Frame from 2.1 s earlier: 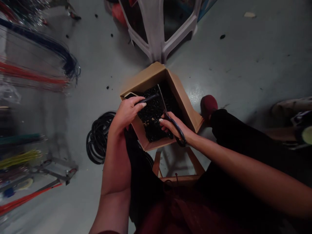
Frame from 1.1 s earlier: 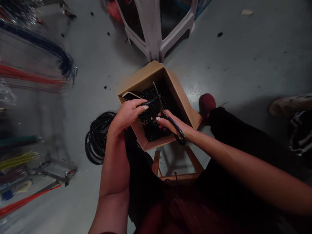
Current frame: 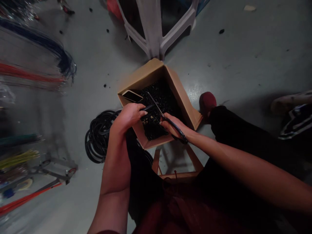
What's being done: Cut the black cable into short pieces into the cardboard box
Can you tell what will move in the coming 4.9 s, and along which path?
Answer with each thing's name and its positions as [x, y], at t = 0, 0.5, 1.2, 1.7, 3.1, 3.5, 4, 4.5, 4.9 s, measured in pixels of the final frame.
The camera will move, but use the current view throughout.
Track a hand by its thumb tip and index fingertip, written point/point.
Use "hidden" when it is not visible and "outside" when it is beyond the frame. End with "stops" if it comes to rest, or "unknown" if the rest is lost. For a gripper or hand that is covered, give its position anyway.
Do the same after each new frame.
black-handled scissors: [165, 118] [165, 121] [167, 116] [167, 113] [164, 114] [165, 114] [166, 114] [167, 116] [170, 108]
long black cable: [146, 109] [147, 111] [142, 99] [139, 94] [149, 100] [151, 101] [151, 102] [150, 104] [154, 105]
left hand: [146, 113]/[147, 113] [145, 116]/[146, 119] [140, 104]/[142, 104] [138, 98]/[142, 91] [149, 102]/[153, 103] [152, 104]/[155, 105] [152, 104]/[154, 107] [150, 107]/[151, 111] [153, 109]/[157, 108]
right hand: [162, 124]/[162, 123] [162, 125]/[162, 125] [160, 121]/[163, 121] [159, 116]/[162, 117] [156, 120]/[158, 117] [156, 120]/[158, 115] [161, 120]/[163, 119] [161, 120]/[163, 121] [162, 112]/[165, 112]

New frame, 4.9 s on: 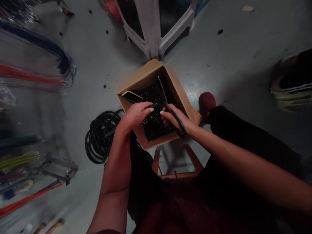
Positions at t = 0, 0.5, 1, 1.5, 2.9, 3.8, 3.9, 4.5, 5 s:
black-handled scissors: [169, 109] [176, 99] [178, 98] [165, 116] [163, 115] [164, 116] [164, 116] [164, 118] [163, 121]
long black cable: [153, 106] [160, 114] [153, 103] [146, 99] [147, 102] [147, 106] [148, 106] [147, 109] [147, 111]
left hand: [152, 110]/[156, 109] [160, 120]/[162, 114] [151, 107]/[154, 105] [144, 103]/[148, 102] [145, 105]/[148, 107] [146, 109]/[148, 112] [147, 109]/[148, 112] [146, 111]/[147, 115] [146, 114]/[145, 118]
right hand: [161, 113]/[164, 112] [165, 106]/[169, 101] [168, 102]/[170, 102] [156, 120]/[158, 117] [155, 119]/[157, 120] [157, 119]/[161, 122] [158, 120]/[161, 121] [160, 123]/[161, 123] [160, 126]/[161, 126]

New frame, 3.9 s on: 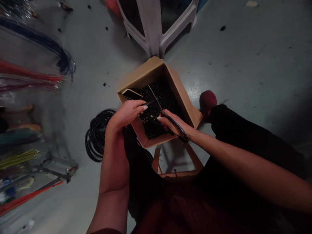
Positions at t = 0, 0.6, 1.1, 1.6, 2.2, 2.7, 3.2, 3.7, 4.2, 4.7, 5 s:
black-handled scissors: [165, 114] [164, 116] [163, 119] [163, 121] [164, 118] stops
long black cable: [148, 103] [147, 106] [148, 109] [148, 110] [144, 99] [146, 97] [148, 100] [149, 102] [149, 103] [149, 105] [148, 106]
left hand: [147, 107]/[148, 110] [146, 109]/[147, 113] [146, 112]/[145, 116] [145, 113]/[145, 118] [142, 104]/[144, 105] [145, 100]/[149, 101] [147, 103]/[150, 104] [149, 106]/[150, 109] [148, 106]/[150, 111] stops
right hand: [158, 118]/[161, 120] [160, 122]/[162, 122] [160, 124]/[162, 125] [161, 125]/[161, 126] [159, 122]/[161, 123] [156, 120]/[158, 119] [156, 121]/[157, 119] [155, 120]/[157, 118] [157, 119]/[158, 120] [158, 121]/[161, 123] [158, 121]/[161, 123]

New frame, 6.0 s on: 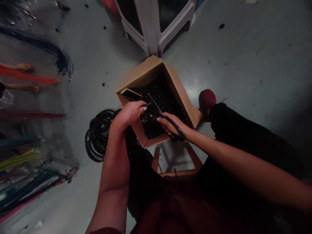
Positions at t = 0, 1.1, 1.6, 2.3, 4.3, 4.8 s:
black-handled scissors: [164, 116] [174, 100] [175, 99] [164, 113] hidden hidden
long black cable: [147, 105] [161, 111] [150, 97] [146, 97] hidden [148, 191]
left hand: [145, 108]/[148, 108] [161, 116]/[163, 113] [150, 101]/[153, 101] [145, 99]/[149, 99] unknown
right hand: [158, 119]/[162, 122] [165, 107]/[168, 102] [166, 103]/[168, 104] [156, 115]/[158, 114] unknown

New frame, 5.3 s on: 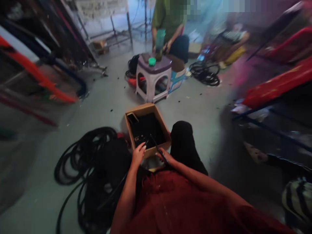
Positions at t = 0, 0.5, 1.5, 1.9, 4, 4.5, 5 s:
long black cable: [146, 144] [150, 143] [156, 142] stops
left hand: [146, 145]/[145, 143] [150, 145]/[149, 143] [157, 143]/[156, 141] [157, 145]/[157, 143] [155, 146]/[156, 147] stops
right hand: [154, 154]/[155, 151] [158, 154]/[158, 150] [162, 154]/[162, 149] [161, 155]/[161, 150] [160, 153]/[159, 151] stops

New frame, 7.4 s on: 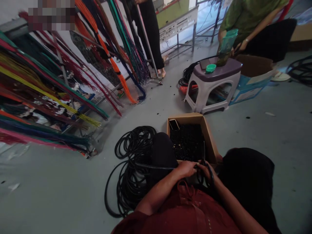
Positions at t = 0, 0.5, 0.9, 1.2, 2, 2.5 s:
black-handled scissors: [204, 164] [202, 164] [199, 163] stops
long black cable: [195, 166] [194, 160] [187, 149] [188, 150] [190, 153] [190, 153]
left hand: [196, 171]/[199, 167] [193, 165]/[193, 162] [186, 151]/[187, 148] [186, 151]/[187, 148] [189, 154]/[191, 152] [189, 155]/[190, 153]

